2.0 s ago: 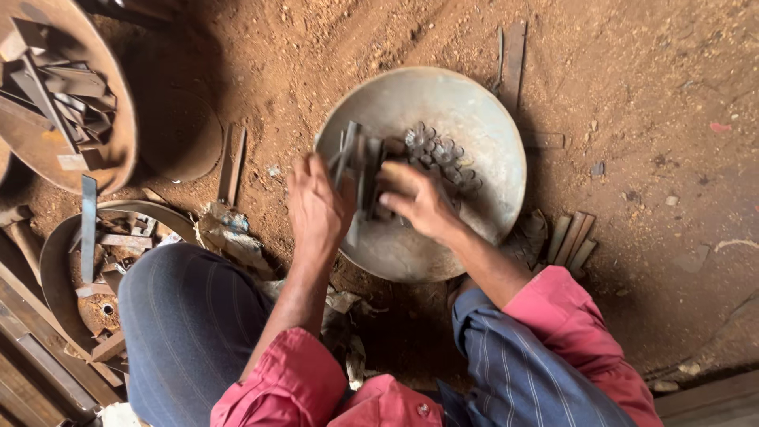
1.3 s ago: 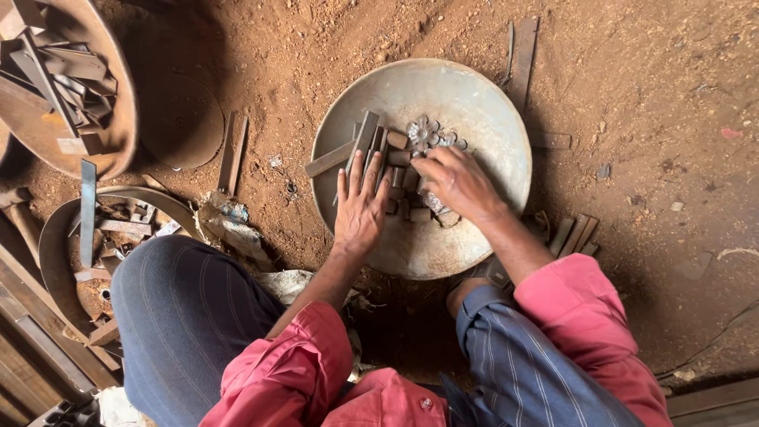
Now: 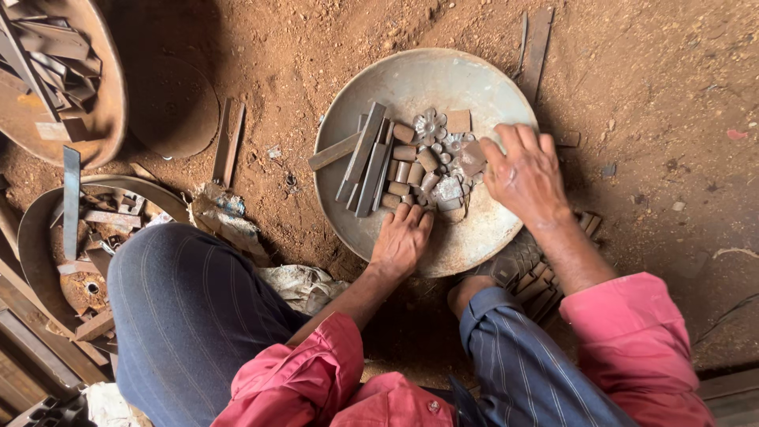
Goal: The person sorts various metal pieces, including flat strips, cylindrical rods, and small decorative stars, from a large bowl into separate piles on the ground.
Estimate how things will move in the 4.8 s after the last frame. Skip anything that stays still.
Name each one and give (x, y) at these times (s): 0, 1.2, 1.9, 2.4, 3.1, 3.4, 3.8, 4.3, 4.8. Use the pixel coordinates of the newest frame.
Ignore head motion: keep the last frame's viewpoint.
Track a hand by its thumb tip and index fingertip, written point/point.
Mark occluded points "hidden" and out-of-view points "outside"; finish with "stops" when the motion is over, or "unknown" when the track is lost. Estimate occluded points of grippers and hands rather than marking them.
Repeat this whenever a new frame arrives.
silvery square metal plate: (449, 190) (471, 130) (463, 126) stops
flower-shaped metal ornament: (465, 152) (491, 144) stops
left hand: (414, 230)/(425, 211) (428, 231)/(427, 208) (412, 209)/(414, 194) (405, 203)/(398, 203) (449, 227)/(446, 215) (407, 206)/(401, 193) (419, 197)/(411, 178) (429, 213)/(430, 200) (389, 207)/(387, 199)
right hand: (489, 163)/(485, 149) (506, 150)/(524, 134) (488, 148)/(488, 137) (440, 185)/(418, 157) (490, 196)/(485, 183) (459, 188)/(443, 178) (471, 160)/(458, 155) (439, 190)/(422, 182) (443, 210)/(449, 207)

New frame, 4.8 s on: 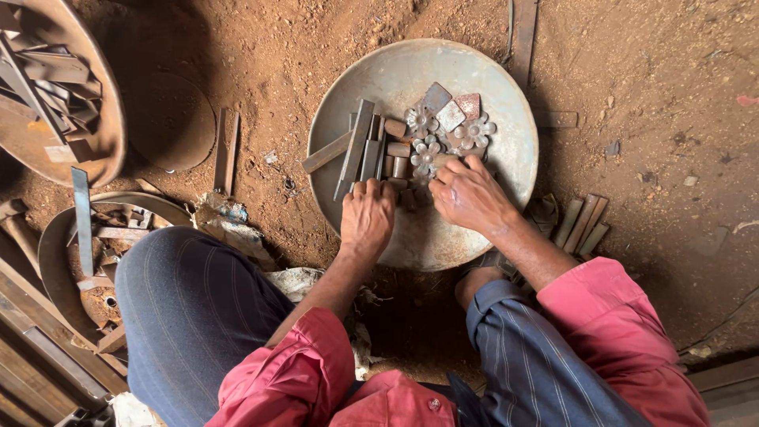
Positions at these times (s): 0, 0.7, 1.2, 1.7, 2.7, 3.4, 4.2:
left hand: (383, 198)/(382, 191) (394, 215)/(401, 209) (390, 189)/(395, 169) (402, 181)/(403, 164) (408, 193)/(395, 164) (389, 181)/(391, 162) (383, 181)/(382, 159)
right hand: (437, 196)/(443, 193) (438, 196)/(429, 184) (423, 225)/(428, 202) (430, 196)/(429, 185) (391, 147)/(382, 116) (396, 140)/(387, 123) (405, 162)/(397, 126)

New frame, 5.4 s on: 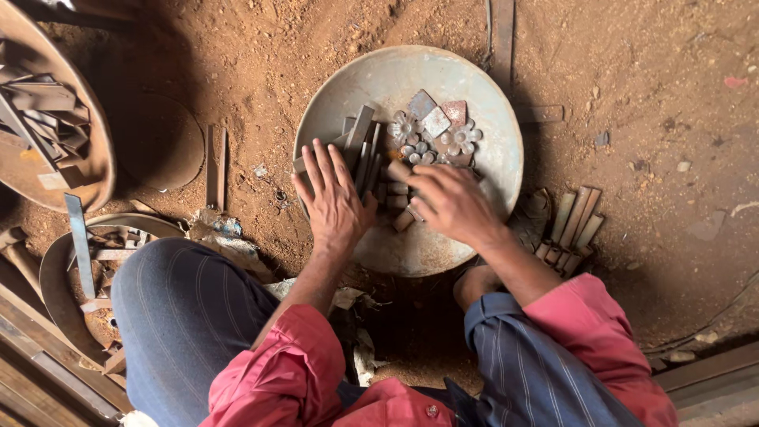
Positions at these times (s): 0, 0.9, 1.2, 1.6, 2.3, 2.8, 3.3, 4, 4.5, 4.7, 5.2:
shallow grey metal bowl: (409, 161) (409, 161) (409, 161) (409, 161) (409, 161) (409, 161) (409, 161) (410, 179) (412, 176) (409, 175) (416, 189)
bunch of flat steel strips: (355, 154) (375, 151) (379, 159) (358, 155) (342, 152) (342, 152) (342, 152) (352, 158) stops
bunch of short metal tubes: (400, 195) (425, 207) (425, 207) (425, 207) (412, 205) (401, 205) (394, 208) (408, 210) stops
silvery square metal plate: (435, 122) (435, 122) (435, 122) (435, 122) (435, 122) (435, 122) (431, 131) (422, 148) (419, 145) (419, 145) hidden
flower-shaped metal ornament: (465, 136) (465, 136) (465, 136) (465, 136) hidden hidden hidden (475, 140) (472, 127) (470, 120) (442, 132)
left hand: (371, 193)/(327, 147) (395, 175)/(358, 162) (395, 176)/(367, 167) (372, 173)/(341, 157) (416, 185)/(403, 160) (414, 199)/(402, 192) (345, 175)/(345, 173) (300, 180)/(296, 181) (304, 180)/(305, 183) (302, 180)/(305, 183) (292, 168)/(279, 164)
right hand: (414, 197)/(409, 178) (491, 201)/(496, 185) (488, 207)/(493, 191) (501, 214)/(506, 200) (454, 157)/(456, 143) (431, 157)/(442, 130) (437, 138)/(431, 129) (505, 151)/(516, 136) (460, 153)/(470, 143) (460, 158)/(468, 140) (628, 251)/(633, 247)

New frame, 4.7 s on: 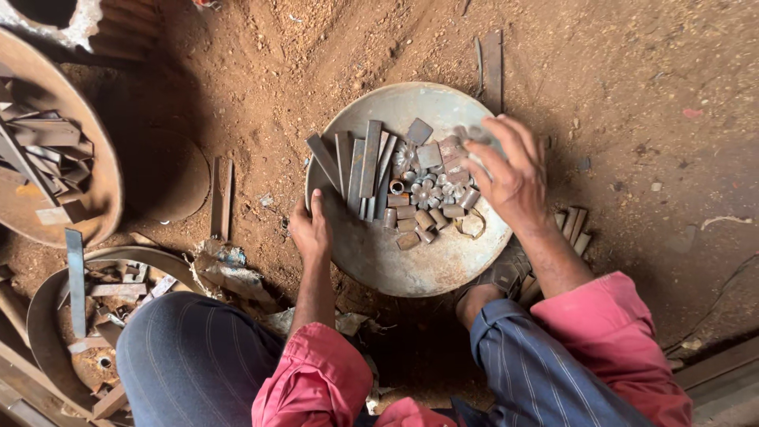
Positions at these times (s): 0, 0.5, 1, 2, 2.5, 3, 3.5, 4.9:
flower-shaped metal ornament: (470, 138) (435, 140) stops
bunch of brown metal rods: (605, 280) (605, 280) (623, 322) (596, 313) (585, 312) (563, 301) (555, 301) (426, 194)
bunch of rusty metal rods: hidden (574, 308) (574, 308) (574, 308) (567, 304) (560, 300) (564, 308) (537, 297)
left hand: (314, 193)/(315, 197) (310, 180)/(296, 177) (414, 188)/(401, 181) (527, 316)/(531, 302) (573, 326)/(568, 309) (567, 329)/(530, 324) (566, 333)/(536, 313) (413, 191)/(412, 180)
right hand: (467, 168)/(475, 151) (619, 250)/(623, 246) (566, 330)/(614, 331) (531, 311)/(597, 310) (531, 310)/(594, 308) (526, 316)/(568, 303) (538, 321)/(576, 309) (536, 307)/(580, 309)

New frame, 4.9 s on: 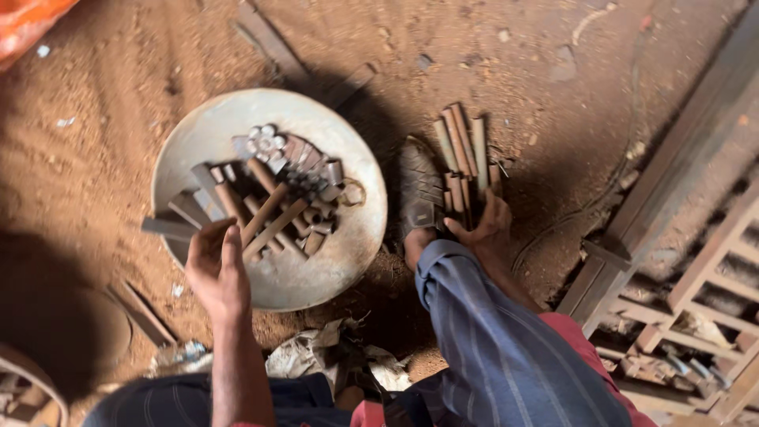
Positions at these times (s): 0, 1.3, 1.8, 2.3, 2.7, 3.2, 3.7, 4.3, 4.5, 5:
bunch of rusty metal rods: (465, 199) (484, 168) (288, 183) (297, 179) stops
bunch of greenish and rusty rods: (463, 144) (463, 144) (463, 144) (463, 144) (463, 144) (463, 144) (463, 144) (455, 131) (445, 128) (443, 134)
left hand: (233, 233)/(228, 222) (262, 246)/(253, 242) (269, 257)/(223, 257) (276, 249)/(241, 255) (278, 242)/(250, 240) (252, 242)/(235, 240) (242, 245)/(226, 243) (236, 246)/(219, 243) (230, 255)/(213, 249) (222, 261)/(207, 256)
right hand: (452, 220)/(488, 193) (456, 208)/(475, 188) (312, 231)/(306, 188) (354, 177)/(349, 166) (480, 177)/(491, 169) (470, 186)/(503, 175) (479, 194)/(494, 184) (437, 151)/(482, 119) (432, 149)/(466, 122) (430, 154)/(454, 133)

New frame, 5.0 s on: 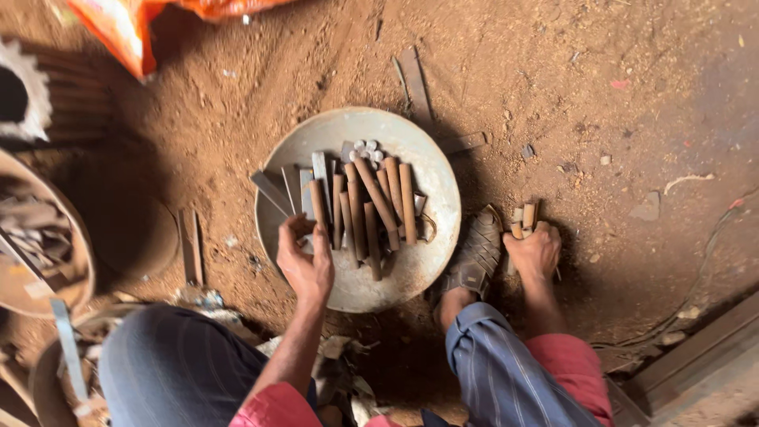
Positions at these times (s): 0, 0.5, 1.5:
shallow grey metal bowl: (358, 209) (358, 209) (346, 221)
bunch of flat steel strips: (299, 192) (299, 192) (289, 216)
bunch of brown metal rods: (350, 217) (350, 217) (327, 239)
bunch of rusty metal rods: (391, 198) (391, 198) (376, 210)
bunch of greenish and rusty rods: (524, 225) (475, 227) (329, 211)
left hand: (317, 229)/(306, 218) (300, 229)/(284, 220) (222, 256)/(228, 254)
right hand: (508, 236)/(537, 229) (463, 222)/(463, 198) (392, 189)/(396, 185)

